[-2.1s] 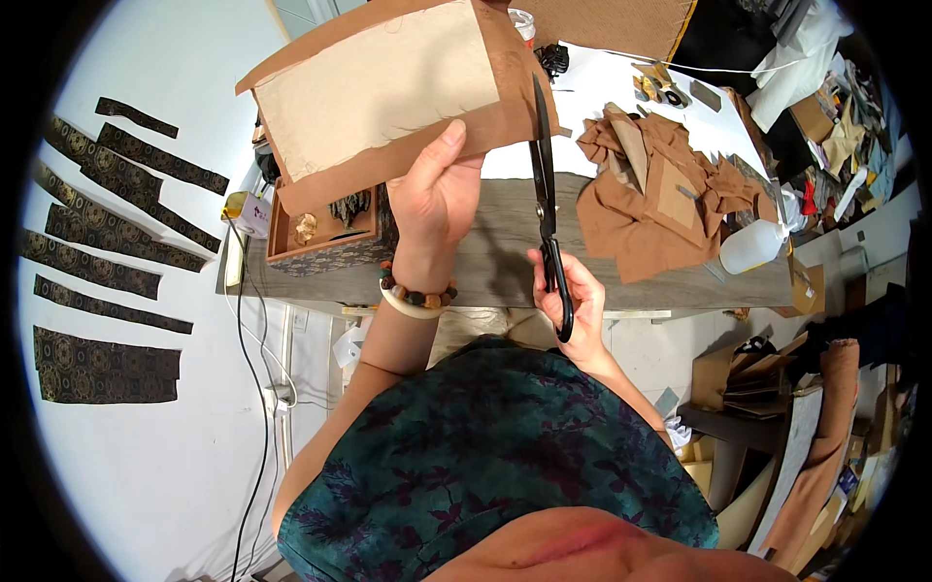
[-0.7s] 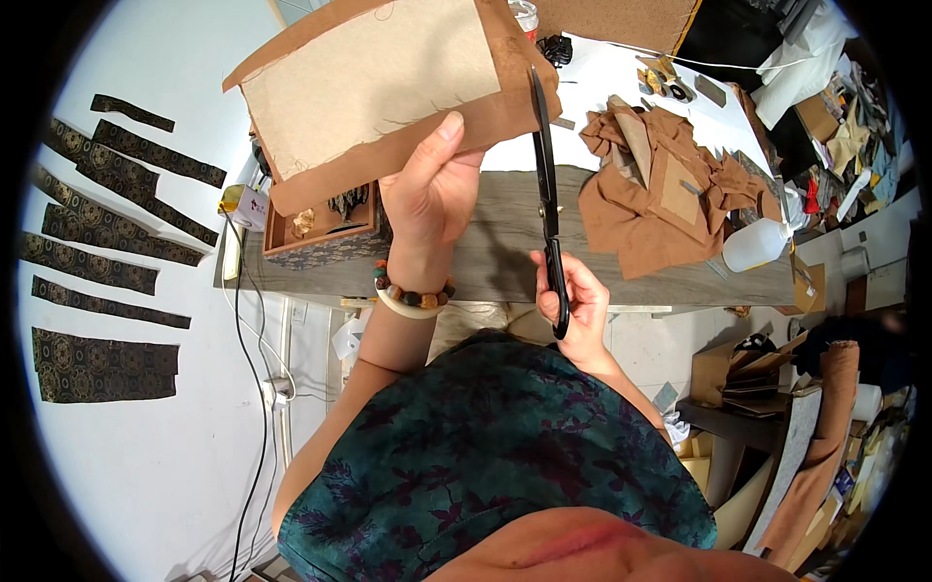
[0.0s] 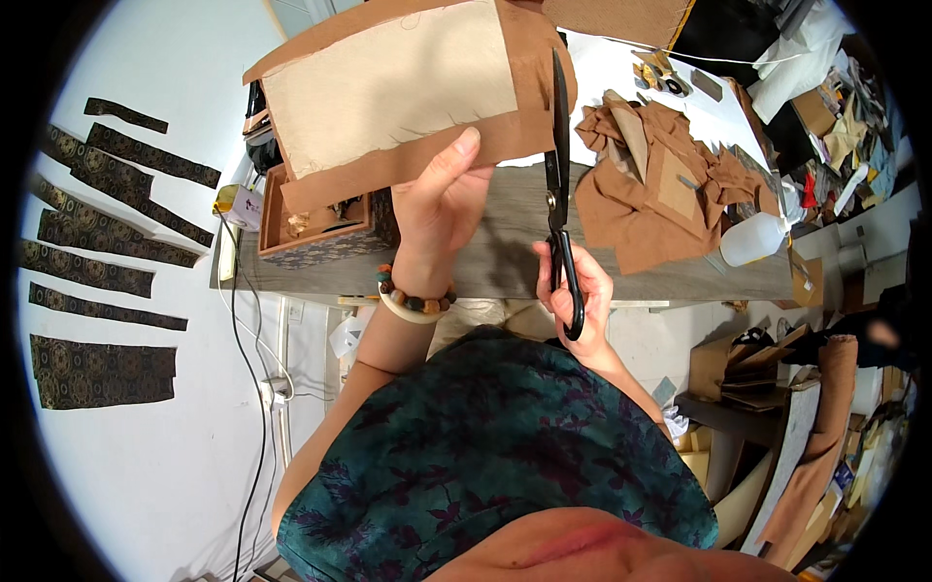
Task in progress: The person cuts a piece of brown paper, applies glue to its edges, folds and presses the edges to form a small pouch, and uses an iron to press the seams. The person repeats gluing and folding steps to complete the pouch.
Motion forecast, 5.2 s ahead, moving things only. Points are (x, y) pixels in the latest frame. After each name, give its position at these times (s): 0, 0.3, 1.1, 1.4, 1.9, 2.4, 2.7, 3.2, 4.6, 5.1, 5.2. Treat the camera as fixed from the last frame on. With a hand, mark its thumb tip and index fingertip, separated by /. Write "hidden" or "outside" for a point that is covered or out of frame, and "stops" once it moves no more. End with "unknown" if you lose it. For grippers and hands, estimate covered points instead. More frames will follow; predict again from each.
brown-edged panel with beige center: (396, 90) (409, 95) (406, 95) (424, 109) (434, 122) (429, 121) (431, 123) (423, 172) (486, 220) (359, 263) (331, 257)
large black scissors: (561, 207) (566, 198) (560, 195) (576, 196) (584, 187) (577, 184) (577, 184) (641, 181) (629, 191) stops
left hand: (465, 140)/(447, 83) (479, 149)/(463, 93) (476, 150)/(459, 93) (488, 170)/(480, 132) (502, 188)/(489, 151) (498, 187)/(489, 147) (498, 188)/(487, 148) (453, 214)/(444, 185) (453, 239)/(453, 204) (298, 294)/(371, 192) (269, 289)/(335, 189)
right hand: (550, 296)/(539, 248) (551, 287)/(544, 242) (543, 282)/(541, 246) (563, 281)/(548, 237) (565, 271)/(557, 226) (555, 264)/(553, 231) (555, 264)/(554, 229) (634, 225)/(653, 214) (552, 232)/(553, 220) (420, 245)/(403, 232) (394, 228)/(381, 225)

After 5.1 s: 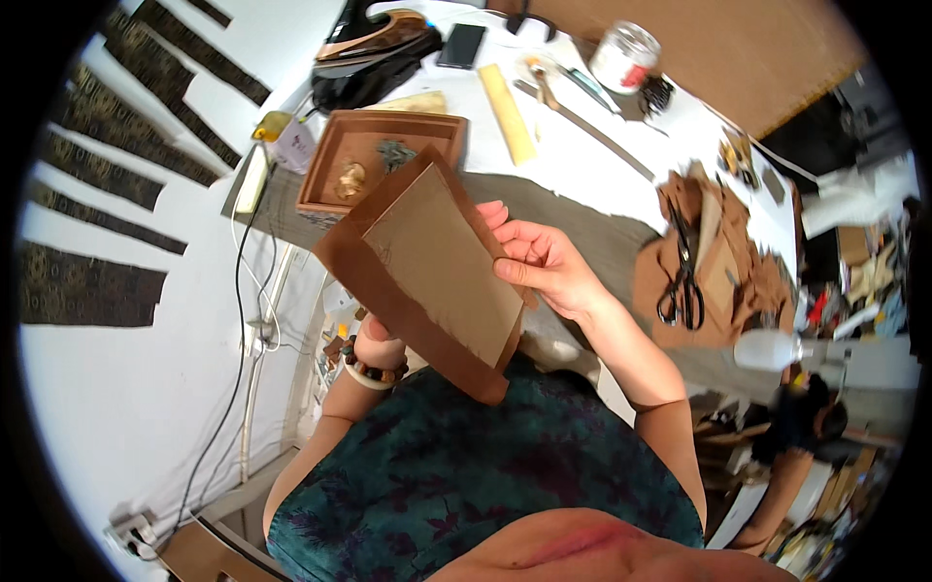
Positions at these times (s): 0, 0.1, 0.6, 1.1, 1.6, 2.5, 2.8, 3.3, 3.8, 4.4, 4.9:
brown-edged panel with beige center: (434, 271) (402, 252) (339, 216) (359, 213) (377, 204) (383, 214) (379, 240) (370, 255) (375, 247) (338, 242) (338, 265)
wooden-handled glue brush: (545, 89) (545, 89) (545, 89) (545, 74) (644, 37) (659, 25) (672, 27) (658, 34) (663, 34) (595, 246) (516, 316)
left hand: (377, 308)/(473, 197) (337, 290)/(430, 175) (239, 253)/(348, 154) (257, 242)/(362, 154) (276, 220)/(378, 147) (274, 235)/(392, 153) (266, 264)/(387, 168) (265, 270)/(385, 174) (266, 267)/(390, 167) (230, 263)/(338, 144) (223, 298)/(318, 172)
right hand: (498, 268)/(481, 245) (476, 239)/(459, 227) (578, 97)/(581, 98) (561, 90)/(570, 95) (649, 27)/(654, 25) (677, 23)/(679, 27) (683, 24)/(682, 23) (676, 33)/(677, 30) (668, 24)/(671, 28) (686, 253)/(692, 236) (566, 343)/(586, 317)

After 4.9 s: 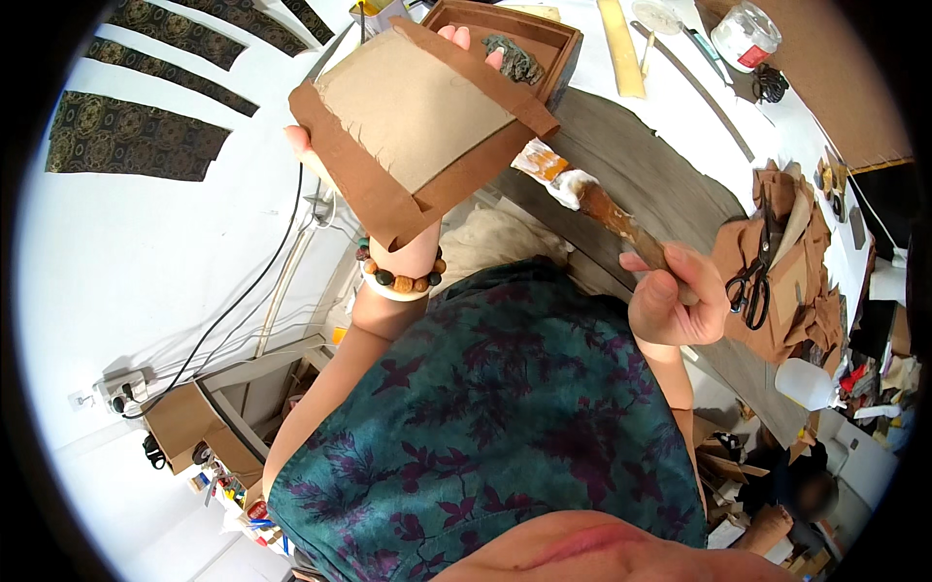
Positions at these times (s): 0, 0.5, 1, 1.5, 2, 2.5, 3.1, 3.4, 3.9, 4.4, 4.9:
brown-edged panel with beige center: (417, 121) (389, 134) (283, 248) (262, 213) (242, 223) (247, 217) (257, 217) (256, 216) (267, 203) (266, 206) (329, 174)
wooden-handled glue brush: (604, 211) (587, 178) (462, 214) (371, 286) (338, 288) (380, 264) (382, 258) (390, 265) (374, 268) (378, 232) (397, 240)
left hand: (281, 127)/(418, 30) (254, 149)/(379, 34) (206, 308)/(228, 175) (196, 283)/(212, 171) (202, 299)/(201, 186) (196, 276)/(202, 170) (188, 258)/(209, 151) (192, 256)/(217, 144) (195, 254)/(224, 135) (192, 257)/(216, 132) (228, 190)/(297, 79)
right hand: (642, 271)/(670, 251) (613, 244)/(649, 224) (517, 254)/(536, 233) (448, 329)/(449, 317) (400, 317)/(382, 296) (445, 287)/(449, 260) (439, 276)/(436, 259) (440, 279)/(439, 266) (430, 278)/(430, 260) (441, 243)/(445, 231) (478, 257)/(467, 248)

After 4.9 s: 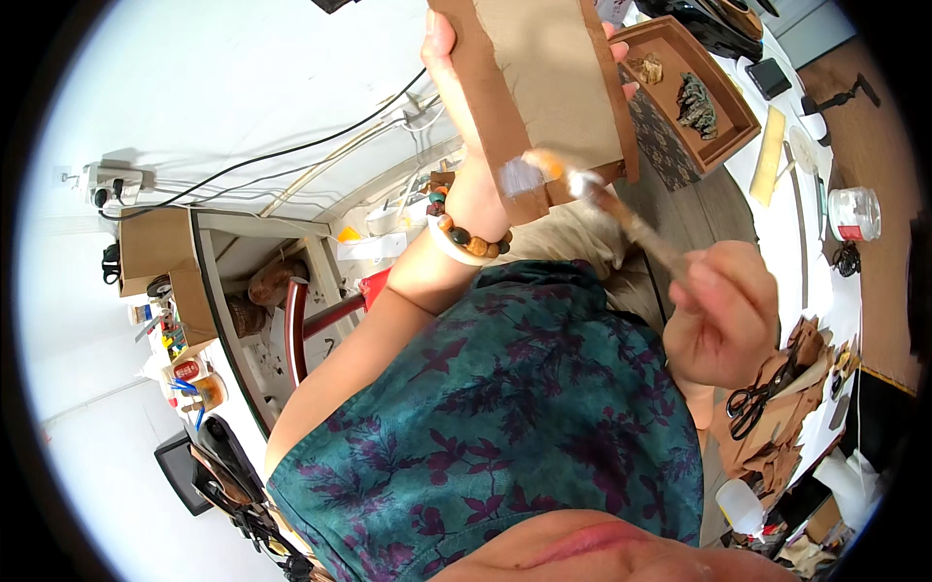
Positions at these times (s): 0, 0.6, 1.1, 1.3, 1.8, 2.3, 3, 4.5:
brown-edged panel with beige center: (542, 90) (572, 99) (587, 104) (620, 110) (687, 157) (674, 154) (582, 110) (588, 94)
wooden-handled glue brush: (612, 207) (601, 251) (647, 229) (681, 241) (725, 305) (740, 324) (724, 308) (711, 297)
left hand: (415, 25)/outside (458, 19)/(613, 1) (474, 19)/(653, 28) (521, 9)/(691, 38) (634, 30)/(771, 102) (567, 43)/(747, 94) (479, 167)/(515, 202) (505, 190)/(535, 211)
right hand: (668, 270)/(699, 266) (643, 314)/(663, 312) (677, 302)/(693, 304) (694, 315)/(714, 318) (723, 365)/(738, 370) (747, 386)/(753, 386) (713, 355)/(724, 373) (707, 334)/(719, 366)

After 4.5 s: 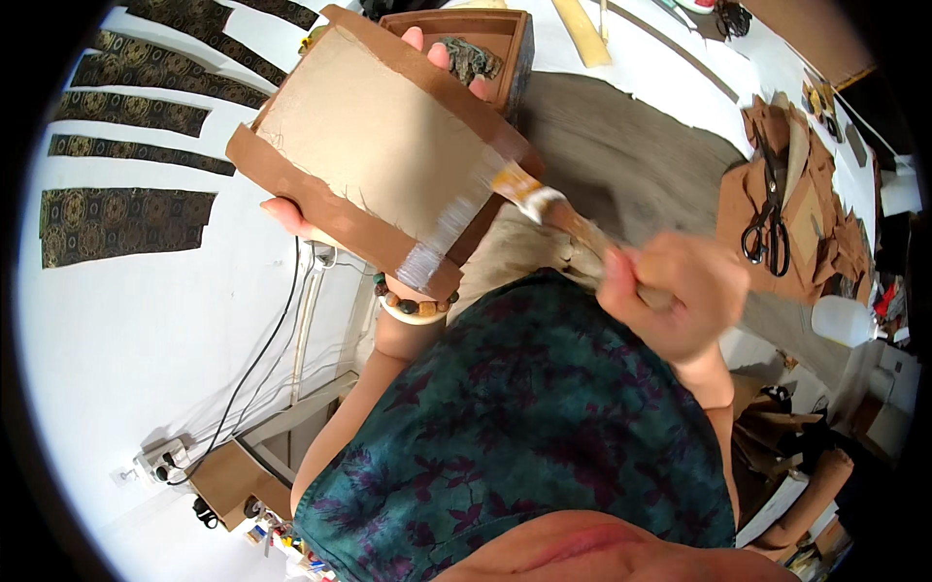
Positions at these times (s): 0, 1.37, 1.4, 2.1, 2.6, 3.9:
brown-edged panel with beige center: (383, 145) (371, 144) (377, 141) (322, 166) (384, 139) (608, 70)
wooden-handled glue brush: (571, 223) (509, 272) (503, 269) outside hidden hidden
left hand: (392, 272)/(433, 263) (272, 182)/(364, 48) (271, 184)/(364, 48) (240, 207)/(322, 81) (291, 150)/(389, 59) (340, 255)/(349, 256)
right hand: (603, 256)/(640, 275) (559, 312)/(598, 327) (554, 308)/(591, 323) outside/(654, 1) (518, 57)/(498, 74) (666, 71)/(641, 66)

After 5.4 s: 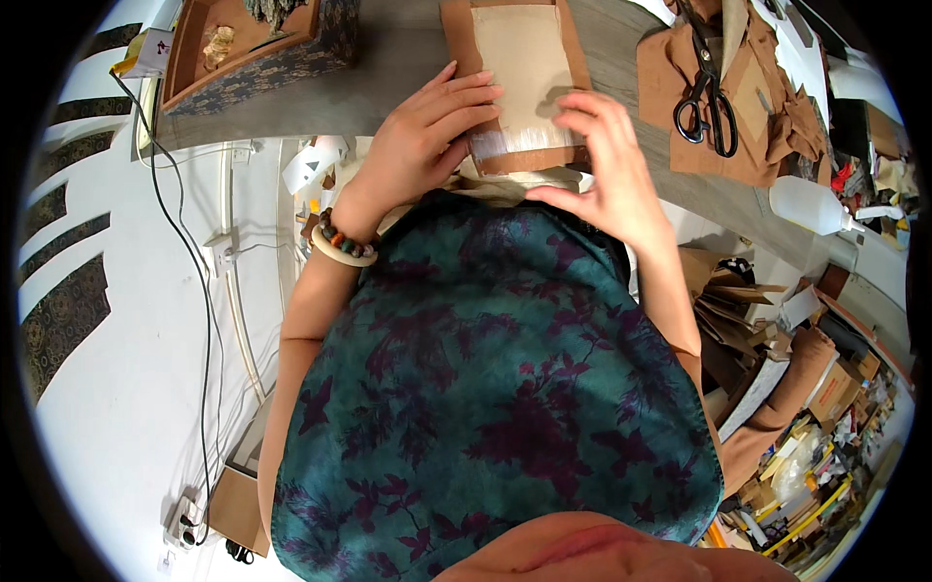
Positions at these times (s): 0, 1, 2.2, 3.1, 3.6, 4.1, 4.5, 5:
brown-edged panel with beige center: (521, 76) (514, 64) (515, 58) stops
left hand: (461, 135)/(496, 113) (516, 161)/(508, 134) (526, 142)/(525, 109) (533, 139)/(528, 108) (541, 148)/(550, 96) (558, 150)/(559, 107) (564, 140)/(558, 99) (559, 129)/(558, 103)
right hand: (542, 185)/(564, 115) (536, 147)/(555, 140) (542, 131)/(551, 126) (536, 129)/(547, 123) (568, 129)/(582, 108) (558, 126)/(566, 119) (593, 122)/(607, 108) (574, 122)/(590, 121)

